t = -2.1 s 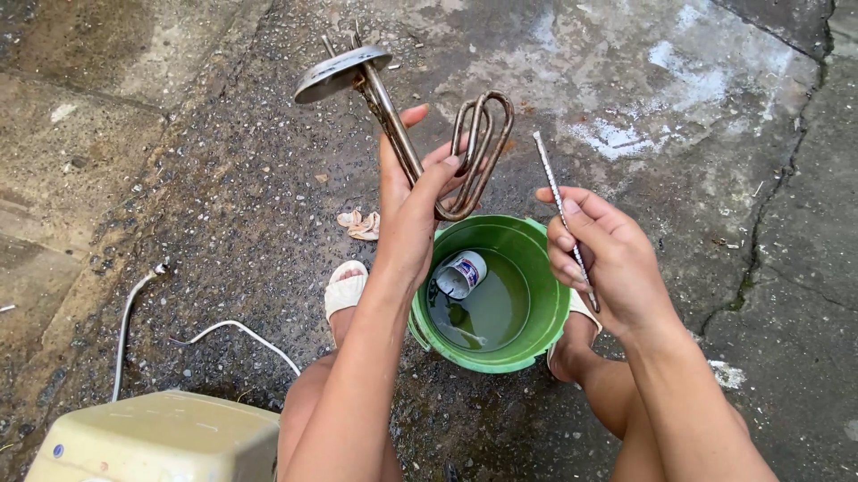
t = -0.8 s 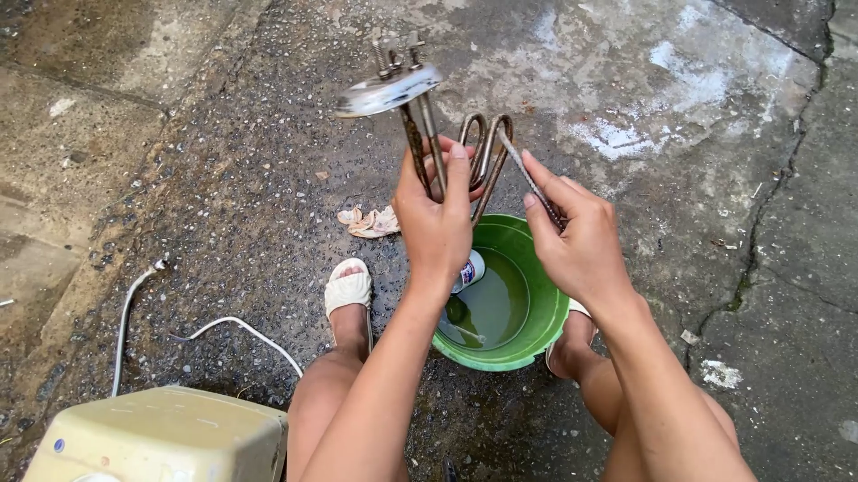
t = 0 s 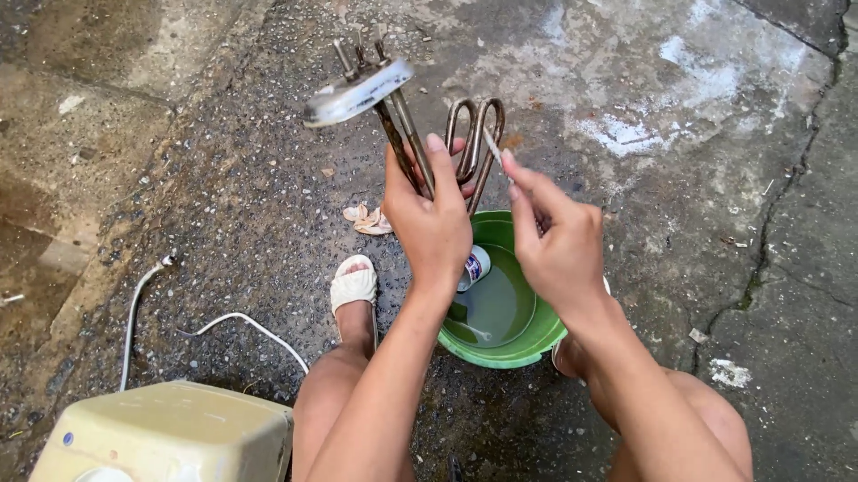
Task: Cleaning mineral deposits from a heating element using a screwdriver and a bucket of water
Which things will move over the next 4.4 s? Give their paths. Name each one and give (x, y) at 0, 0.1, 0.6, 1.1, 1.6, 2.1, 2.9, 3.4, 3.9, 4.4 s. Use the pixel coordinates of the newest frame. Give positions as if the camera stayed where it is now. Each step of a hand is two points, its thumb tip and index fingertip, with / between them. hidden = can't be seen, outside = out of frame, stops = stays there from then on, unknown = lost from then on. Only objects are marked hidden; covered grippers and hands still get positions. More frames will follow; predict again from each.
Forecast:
metal heating element with oval flange: (424, 161) (421, 160) (429, 158) (422, 167) (403, 170) (404, 176) (408, 186) (410, 191) (456, 200) (469, 200)
thin metal screwdriver rod: (509, 171) (500, 192) (518, 169) (526, 171) (519, 176) (523, 181) (521, 189) (525, 184) (532, 160) (530, 167)
left hand: (431, 138)/(441, 136) (429, 134)/(436, 132) (436, 146)/(448, 154) (433, 150)/(450, 154) (424, 156)/(442, 169) (428, 164)/(436, 173) (434, 176)/(437, 179) (444, 180)/(447, 187) (457, 165)/(453, 173) (481, 168)/(485, 192)
right hand: (511, 193)/(492, 159) (517, 188)/(499, 154) (515, 196)/(501, 165) (528, 189)/(511, 161) (529, 194)/(510, 171) (531, 202)/(513, 179) (515, 205)/(496, 193) (520, 199)/(505, 185) (543, 185)/(523, 157) (539, 197)/(522, 170)

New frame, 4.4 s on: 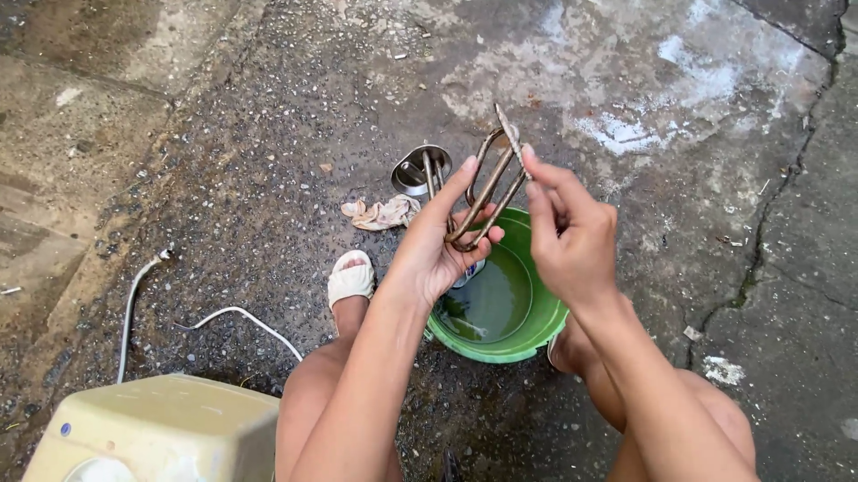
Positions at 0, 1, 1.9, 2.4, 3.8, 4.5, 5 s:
metal heating element with oval flange: (463, 194) (452, 177) (466, 159) (534, 225) (396, 167) (390, 165) (376, 168)
thin metal screwdriver rod: (521, 161) (523, 163) (554, 177) (539, 182) (535, 258) (489, 239) (491, 261)
left hand: (474, 163)/(479, 187) (464, 150)/(468, 162) (499, 170)/(490, 117) (486, 205)/(517, 130) (455, 100)/(455, 111) (435, 94)/(442, 118) (408, 103)/(427, 119)
right hand: (531, 191)/(514, 164) (533, 188)/(517, 158) (572, 201)/(557, 169) (542, 201)/(537, 183) (562, 280)/(540, 258) (497, 262)/(486, 236) (494, 279)/(482, 257)

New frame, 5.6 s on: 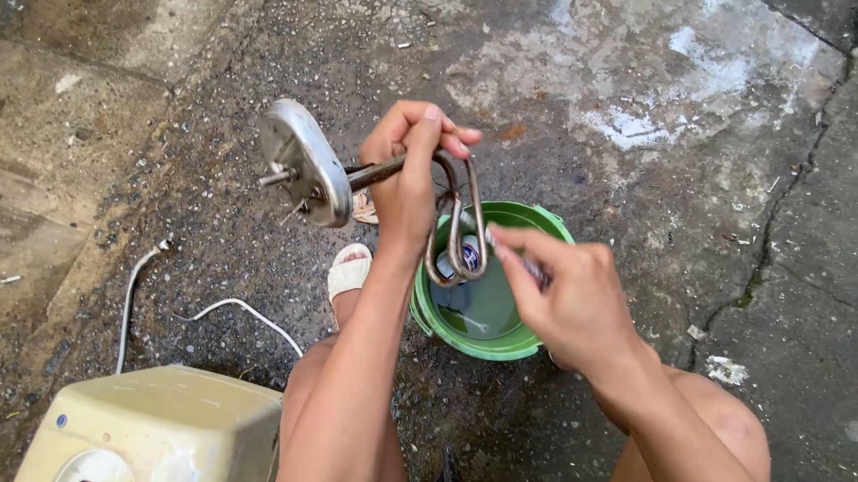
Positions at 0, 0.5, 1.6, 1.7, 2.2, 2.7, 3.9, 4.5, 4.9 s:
metal heating element with oval flange: (389, 169) (381, 174) (363, 174) (363, 172) (391, 186) (392, 192) (427, 172) (420, 182) (452, 212)
thin metal screwdriver rod: (503, 249) (501, 263) (494, 225) (490, 222) (495, 181) (507, 195) (524, 209) (562, 198) (569, 174)
left hand: (435, 110)/(452, 132) (427, 113)/(445, 134) (408, 107)/(428, 101) (412, 109)/(432, 101) (433, 118)/(451, 108) (441, 132)/(465, 120) (434, 142)/(478, 124) (460, 127)/(450, 139) (462, 158)/(464, 147)
right hand: (502, 258)/(488, 231) (504, 279)/(490, 249) (507, 243)/(494, 216) (502, 244)/(490, 219) (514, 208)/(493, 184) (528, 225)/(509, 203) (528, 234)/(516, 209) (578, 224)/(547, 236) (528, 202)/(557, 214)

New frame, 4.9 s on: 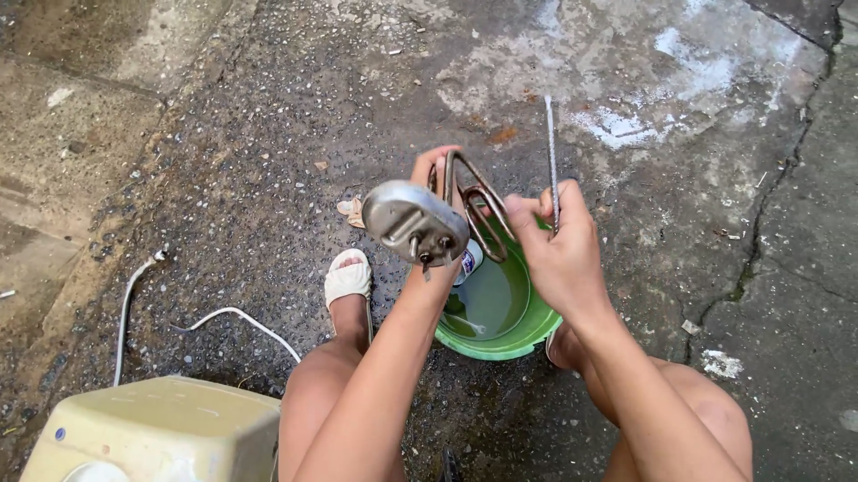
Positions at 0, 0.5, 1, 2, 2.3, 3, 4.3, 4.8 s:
metal heating element with oval flange: (442, 214) (474, 187) (537, 192) (479, 155) (468, 147) (457, 144) (408, 148) (405, 156)
thin metal screwdriver rod: (554, 174) (570, 151) (587, 116) (518, 199) (508, 205) (500, 197) (499, 203) (523, 174)
left hand: (451, 161)/(452, 150) (472, 187)/(477, 176) (486, 178)/(516, 215) (488, 160)/(510, 150) (473, 162)/(487, 153) (463, 143)/(482, 130) (454, 139)/(469, 120) (457, 142)/(464, 113)
right hand: (515, 202)/(543, 213) (538, 182)/(562, 201) (560, 164)/(579, 174) (540, 230)/(516, 207) (533, 237)/(507, 211) (522, 228)/(500, 204) (531, 235)/(506, 217) (537, 209)/(519, 177)

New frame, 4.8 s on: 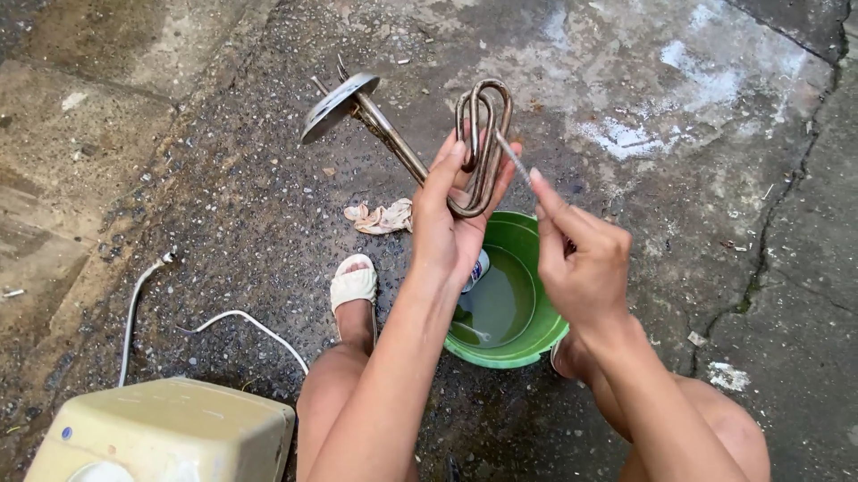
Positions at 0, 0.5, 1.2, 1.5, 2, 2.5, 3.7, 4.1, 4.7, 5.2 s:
metal heating element with oval flange: (413, 161) (418, 173) (413, 174) (411, 181) (416, 176) (412, 175) (436, 163) (451, 148) (508, 143) (544, 171)
thin metal screwdriver rod: (528, 179) (505, 182) (504, 175) (506, 174) (509, 171) (505, 180) (529, 170) (514, 216) (537, 247) hidden
left hand: (465, 147)/(471, 119) (475, 160)/(444, 117) (466, 157)/(449, 121) (460, 158)/(461, 130) (461, 161)/(472, 137) (453, 154)/(450, 131) (484, 155)/(466, 120) (494, 154)/(467, 109) (502, 165)/(473, 96) (526, 179)/(507, 105)
right hand: (542, 214)/(525, 182) (512, 206)/(497, 169) (513, 206)/(497, 167) (514, 207)/(507, 170) (523, 210)/(515, 177) (509, 242)/(492, 205) (540, 206)/(526, 166) (530, 237)/(510, 200) (522, 240)/(504, 244) (528, 233)/(534, 256)

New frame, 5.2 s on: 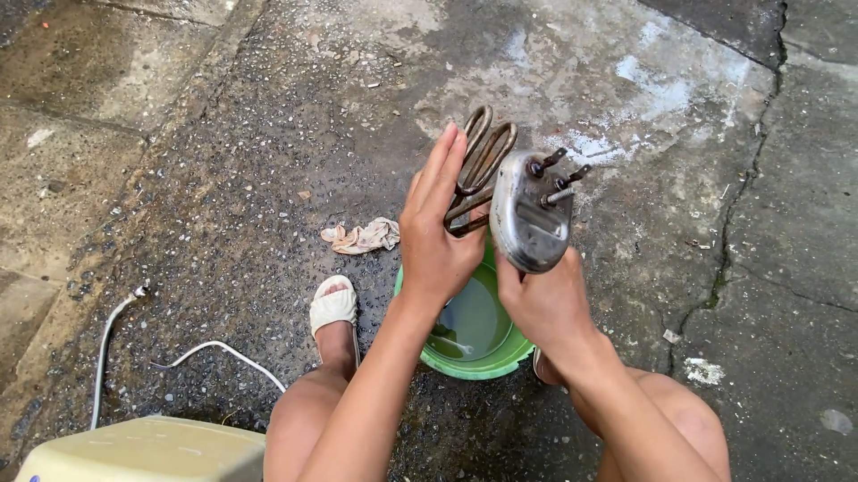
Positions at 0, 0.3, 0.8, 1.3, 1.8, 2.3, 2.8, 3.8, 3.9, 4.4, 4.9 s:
metal heating element with oval flange: (503, 190) (501, 185) (499, 180) (478, 173) (413, 158) (419, 142) (461, 164) (497, 143) (496, 143) (502, 169) (525, 197)
thin metal screwdriver rod: hidden hidden hidden (543, 241) (522, 199) (527, 195) (565, 168) (544, 196) (538, 196) (515, 218) (511, 197)
left hand: (488, 197)/(461, 131) (488, 193)/(460, 128) (487, 191)/(454, 122) (463, 192)/(427, 133) (444, 185)/(427, 155) (426, 174)/(431, 154) (464, 187)/(459, 151) (457, 181)/(450, 153) (454, 174)/(454, 153) (434, 162)/(440, 140) (465, 169)/(477, 151)
right hand: (494, 249)/(502, 270) (491, 245)/(499, 265) (511, 243)/(527, 272) (530, 231)/(509, 219) (536, 226)/(517, 213) (546, 216)/(528, 200) (559, 194)/(534, 177) (533, 206)/(522, 230) (530, 210)/(519, 235) (500, 242)/(498, 231) (497, 217)/(498, 237)

